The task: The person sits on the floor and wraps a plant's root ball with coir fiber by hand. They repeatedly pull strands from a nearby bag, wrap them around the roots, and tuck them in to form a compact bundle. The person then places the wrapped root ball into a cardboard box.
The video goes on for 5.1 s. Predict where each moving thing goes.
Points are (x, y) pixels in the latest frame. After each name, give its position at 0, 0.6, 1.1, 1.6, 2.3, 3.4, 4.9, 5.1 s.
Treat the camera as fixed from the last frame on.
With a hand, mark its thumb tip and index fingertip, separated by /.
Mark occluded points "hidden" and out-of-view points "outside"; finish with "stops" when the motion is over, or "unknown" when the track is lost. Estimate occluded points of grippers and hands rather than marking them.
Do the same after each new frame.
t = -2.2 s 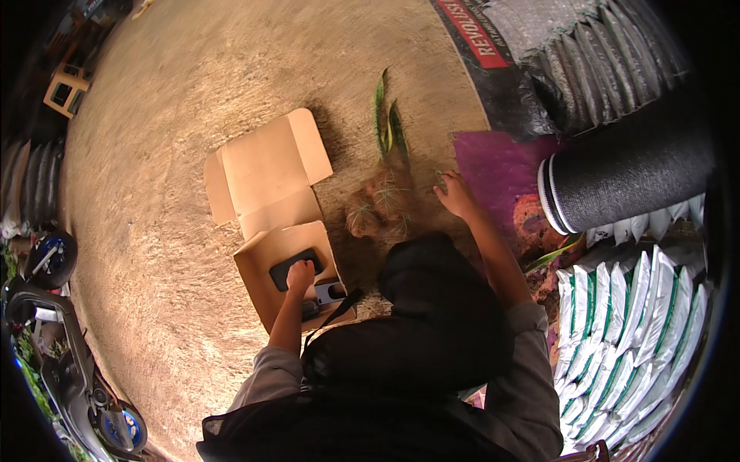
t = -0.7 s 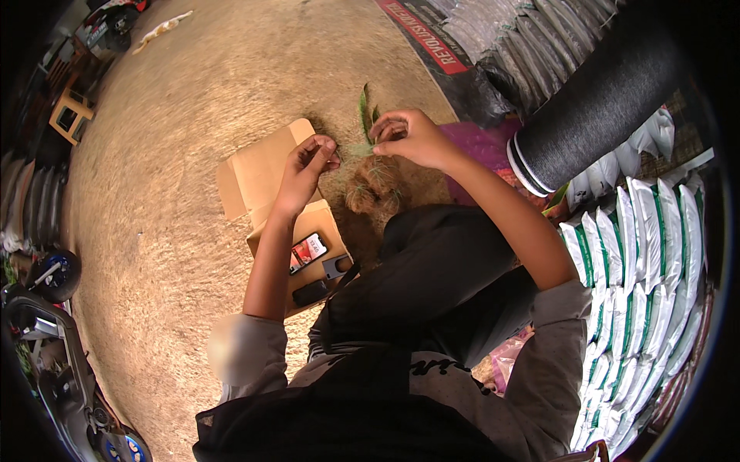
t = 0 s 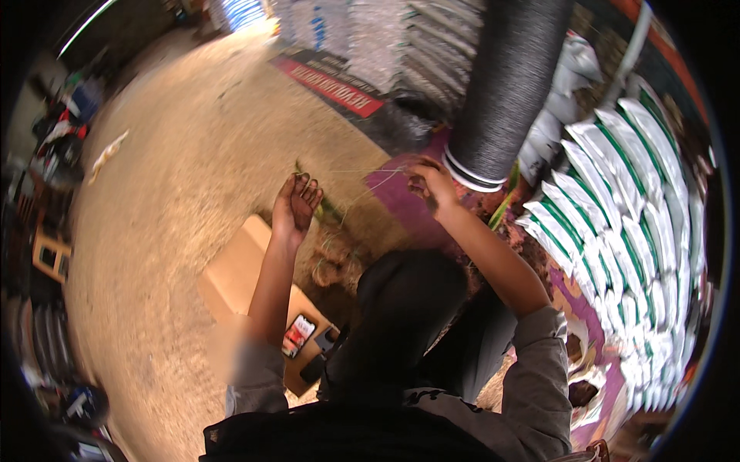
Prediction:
thin green string: (368, 180) (549, 197) (592, 263) (587, 275) (578, 262) (581, 266) (558, 275) (549, 285)
left hand: (291, 176)/(297, 176) (489, 131)/(492, 136) (534, 219)/(533, 200) (584, 279)/(588, 268) (584, 250)/(584, 252) (590, 244)/(591, 245) (559, 221)/(554, 219) (543, 212)/(538, 208)
right hand: (410, 169)/(406, 161) (591, 261)/(594, 251) (625, 299)/(632, 288) (597, 284)/(609, 264) (613, 268)/(613, 263) (594, 261)/(593, 253) (600, 289)/(602, 290) (603, 310)/(605, 312)

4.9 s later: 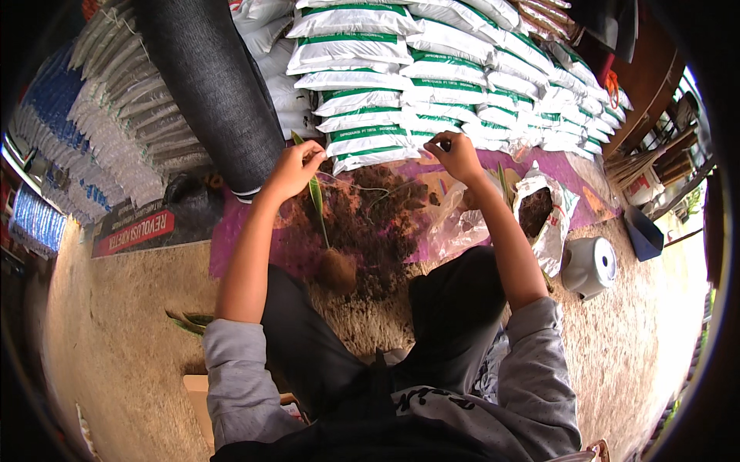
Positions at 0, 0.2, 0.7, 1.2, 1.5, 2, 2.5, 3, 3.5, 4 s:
thin green string: (376, 185) (381, 198) (380, 187) (418, 182) (415, 175) (419, 165) (420, 175) (415, 203) (406, 233) (376, 235)
left hand: (323, 153)/(320, 156) (306, 163)/(303, 163) (241, 193)/(238, 194) (410, 202)/(403, 172) (387, 168)/(389, 185) (335, 147)/(332, 159) (301, 168)/(295, 176) (277, 188)/(273, 191) (283, 188)/(279, 193) (345, 196)/(343, 200)
right hand: (428, 146)/(433, 144) (457, 153)/(462, 151) (513, 174)/(517, 174) (437, 176)/(437, 172) (451, 161)/(454, 159) (502, 164)/(505, 164) (547, 179)/(551, 181) (563, 219)/(567, 221) (559, 227)/(565, 216) (348, 201)/(342, 202)

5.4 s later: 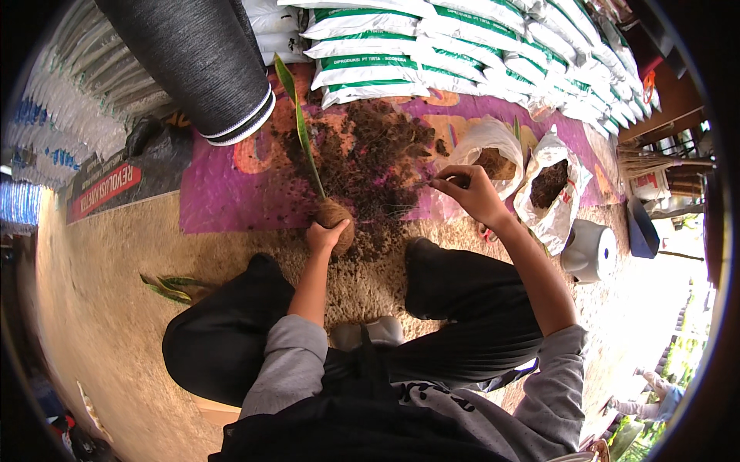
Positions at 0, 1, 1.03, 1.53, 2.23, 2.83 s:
thin green string: (410, 194) (410, 190) (408, 193) (438, 184) (438, 244) (520, 251)
snake plant with coir-wrapped root ball: (333, 219) (332, 216) (333, 216) (342, 185) (419, 175) (491, 207)
left hand: (347, 220)/(316, 226) (345, 214)/(320, 217) (345, 213)/(320, 216) (333, 184)/(340, 178) (409, 180)/(436, 180) (521, 237)/(508, 193)
right hand: (434, 183)/(436, 182) (429, 186)/(429, 182) (428, 187)/(428, 183) (489, 157)/(478, 158) (450, 246)/(443, 237) (525, 267)/(521, 257)

